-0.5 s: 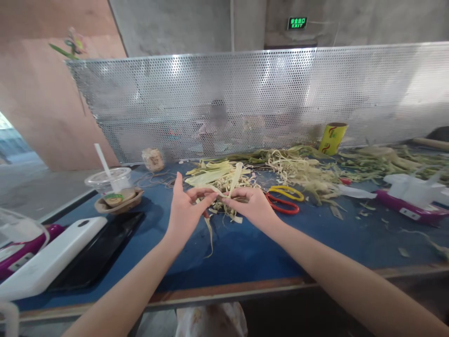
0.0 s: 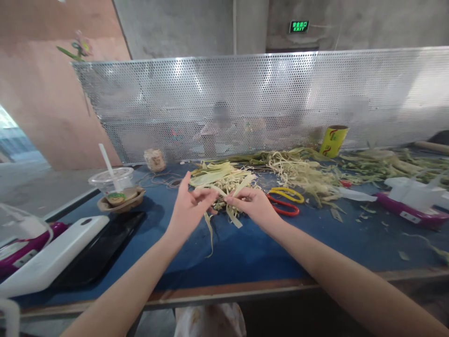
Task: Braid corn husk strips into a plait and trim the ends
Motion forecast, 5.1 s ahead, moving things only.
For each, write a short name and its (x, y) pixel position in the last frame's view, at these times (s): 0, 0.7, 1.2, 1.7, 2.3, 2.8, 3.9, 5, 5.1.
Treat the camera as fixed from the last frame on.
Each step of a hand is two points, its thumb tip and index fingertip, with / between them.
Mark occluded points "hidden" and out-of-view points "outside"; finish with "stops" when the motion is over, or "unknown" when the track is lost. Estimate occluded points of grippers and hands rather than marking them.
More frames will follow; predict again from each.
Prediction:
corn husk braid: (223, 195) (227, 205) (228, 201) (226, 200) (229, 199) (219, 202) (219, 202) (222, 200) (224, 199)
left hand: (221, 196)/(191, 173) (224, 211)/(193, 170) (226, 204)/(196, 179) (228, 206)/(191, 177) (232, 204)/(196, 173) (222, 203)/(189, 173) (222, 201)/(207, 181) (222, 201)/(185, 175) (223, 201)/(189, 176)
right hand: (224, 200)/(229, 207) (223, 209)/(229, 208) (229, 192)/(229, 199) (226, 200)/(225, 190) (229, 196)/(224, 198) (224, 207)/(222, 207) (224, 218)/(212, 221) (224, 200)/(227, 208) (224, 199)/(228, 207)

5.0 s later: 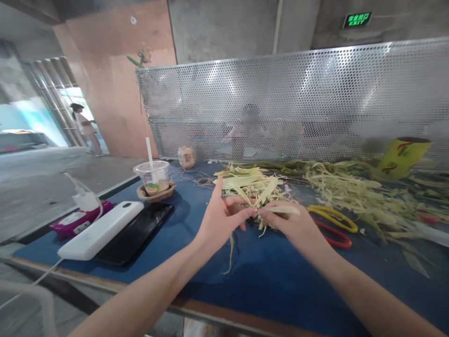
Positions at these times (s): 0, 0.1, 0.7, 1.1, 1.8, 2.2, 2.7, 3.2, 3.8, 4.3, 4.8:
left hand: (258, 211)/(217, 175) (259, 212)/(221, 176) (252, 205)/(236, 186) (256, 211)/(229, 178) (259, 215)/(230, 181) (260, 219)/(229, 182) (260, 212)/(232, 184) (258, 213)/(232, 184) (268, 222)/(247, 189) (275, 242)/(246, 189) (268, 213)/(249, 189)
right hand: (259, 211)/(260, 220) (260, 209)/(262, 219) (258, 219)/(250, 220) (269, 213)/(256, 214) (264, 210)/(266, 216) (257, 211)/(272, 206) (267, 208)/(267, 206) (268, 221)/(253, 216) (263, 214)/(272, 215) (264, 210)/(270, 215) (266, 214)/(267, 200)

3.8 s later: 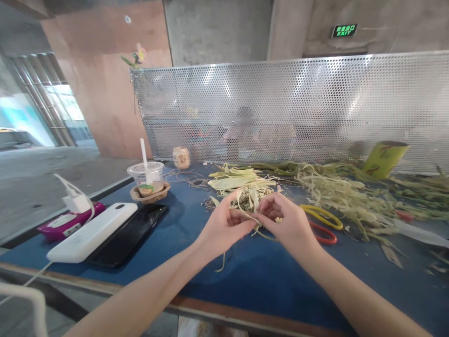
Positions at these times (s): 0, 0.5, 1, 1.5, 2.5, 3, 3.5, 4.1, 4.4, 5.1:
left hand: (259, 220)/(240, 190) (265, 239)/(239, 189) (259, 212)/(242, 189) (256, 211)/(238, 189) (247, 208)/(249, 194) (247, 206)/(240, 191) (250, 216)/(237, 187) (253, 216)/(234, 184) (253, 214)/(235, 186) (252, 213)/(233, 183)
right hand: (254, 213)/(263, 214) (256, 209)/(262, 214) (258, 213)/(259, 200) (258, 205)/(254, 196) (258, 212)/(252, 210) (259, 218)/(250, 215) (261, 212)/(255, 215) (266, 212)/(258, 218) (265, 214)/(257, 216) (263, 217)/(259, 218)

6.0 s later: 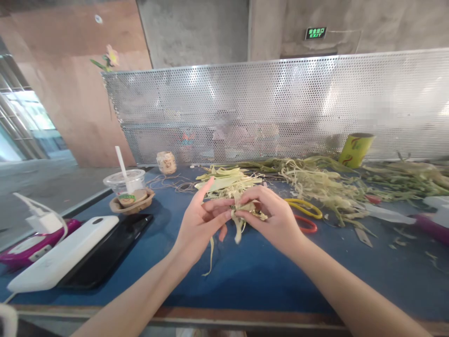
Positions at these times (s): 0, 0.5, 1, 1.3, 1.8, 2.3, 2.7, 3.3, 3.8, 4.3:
corn husk braid: (234, 209) (222, 205) (231, 210) (234, 208) (238, 202) (240, 204) (229, 211) (232, 212) (235, 213) (235, 208)
left hand: (234, 210)/(211, 178) (220, 201)/(203, 178) (228, 205)/(205, 177) (234, 209)/(208, 177) (233, 214)/(206, 175) (226, 214)/(208, 177) (229, 204)/(201, 169) (235, 217)/(206, 179) (236, 218)/(208, 182) (233, 210)/(200, 176)
right hand: (240, 211)/(242, 208) (230, 217)/(244, 193) (227, 218)/(230, 203) (229, 213)/(235, 212) (238, 204)/(243, 200) (241, 201)/(244, 200) (226, 221)/(233, 223) (232, 210)/(237, 213) (237, 204)/(229, 209) (235, 207)/(227, 215)

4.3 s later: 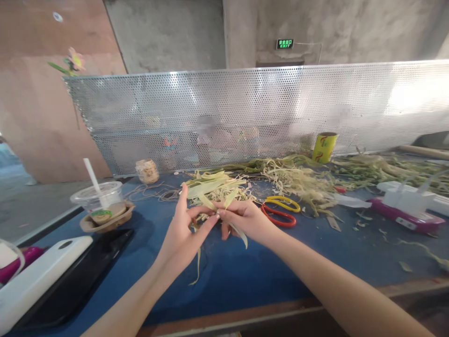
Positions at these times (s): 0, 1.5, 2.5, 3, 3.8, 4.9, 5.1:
corn husk braid: (218, 213) (217, 230) (220, 222) (223, 220) (216, 226) (215, 222) (214, 222)
left hand: (216, 215)/(182, 185) (223, 230)/(201, 190) (223, 223)/(200, 192) (221, 225)/(194, 187) (224, 235)/(177, 186) (217, 216)/(182, 191) (216, 215)/(179, 188)
right hand: (217, 212)/(211, 221) (224, 246)/(213, 194) (221, 217)/(220, 218) (228, 197)/(230, 205) (217, 231)/(219, 230) (214, 225)/(220, 219) (211, 226)/(215, 224)

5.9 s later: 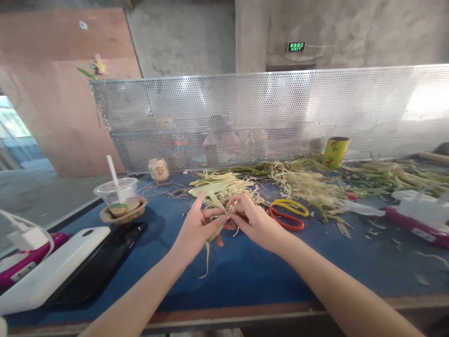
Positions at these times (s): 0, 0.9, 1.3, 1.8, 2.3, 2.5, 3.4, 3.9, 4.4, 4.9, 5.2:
left hand: (229, 217)/(201, 189) (223, 211)/(196, 188) (223, 213)/(196, 185) (220, 210)/(196, 187) (221, 213)/(202, 194) (226, 215)/(202, 190) (226, 217)/(202, 189) (228, 218)/(211, 197) (224, 218)/(218, 210) (229, 221)/(212, 190) (232, 225)/(209, 191)
right hand: (233, 215)/(230, 207) (234, 212)/(223, 214) (229, 212)/(231, 211) (235, 209)/(232, 205) (236, 217)/(224, 216) (232, 215)/(230, 218) (230, 214)/(231, 215) (230, 211)/(231, 215) (230, 222)/(225, 216) (231, 215)/(231, 221) (228, 218)/(235, 220)

